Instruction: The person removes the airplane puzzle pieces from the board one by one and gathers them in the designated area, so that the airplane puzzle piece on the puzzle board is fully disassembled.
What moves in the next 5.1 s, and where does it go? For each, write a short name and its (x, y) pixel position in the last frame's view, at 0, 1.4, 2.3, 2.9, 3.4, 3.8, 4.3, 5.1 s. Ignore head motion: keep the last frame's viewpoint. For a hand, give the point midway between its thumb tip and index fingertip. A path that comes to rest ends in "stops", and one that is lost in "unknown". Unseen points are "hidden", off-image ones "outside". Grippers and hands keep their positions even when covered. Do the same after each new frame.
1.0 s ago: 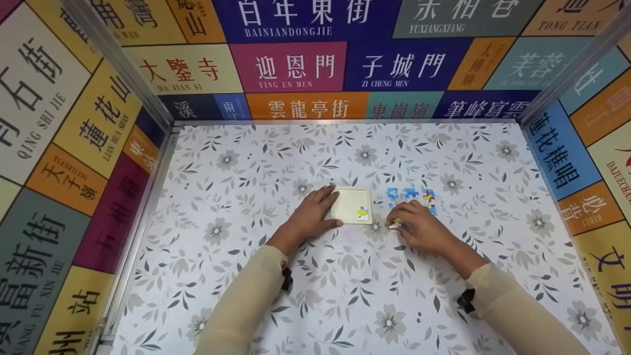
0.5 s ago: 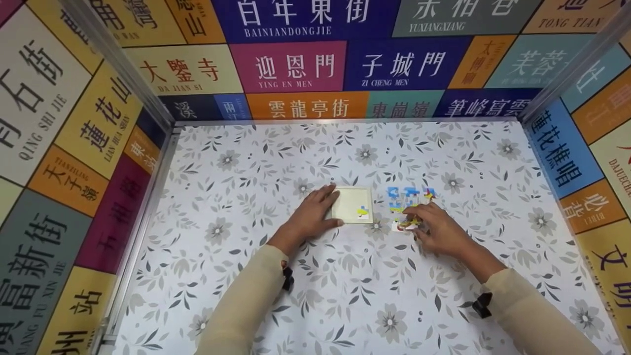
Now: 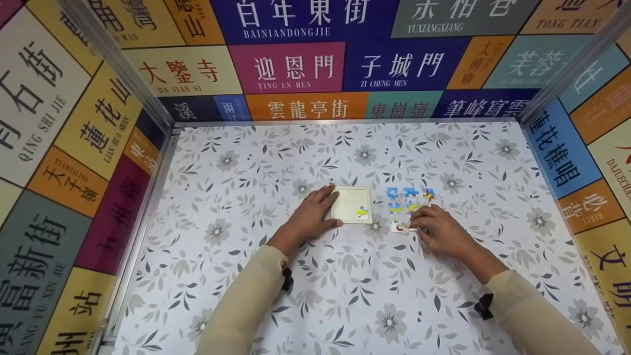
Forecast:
yellow-green and white puzzle piece: (362, 213) (362, 213) (362, 213) (361, 213) (361, 212) (361, 212) (369, 214) (416, 221)
right hand: (419, 225) (418, 223) (376, 211) (366, 209) (366, 210) (366, 210) (373, 211) (418, 216)

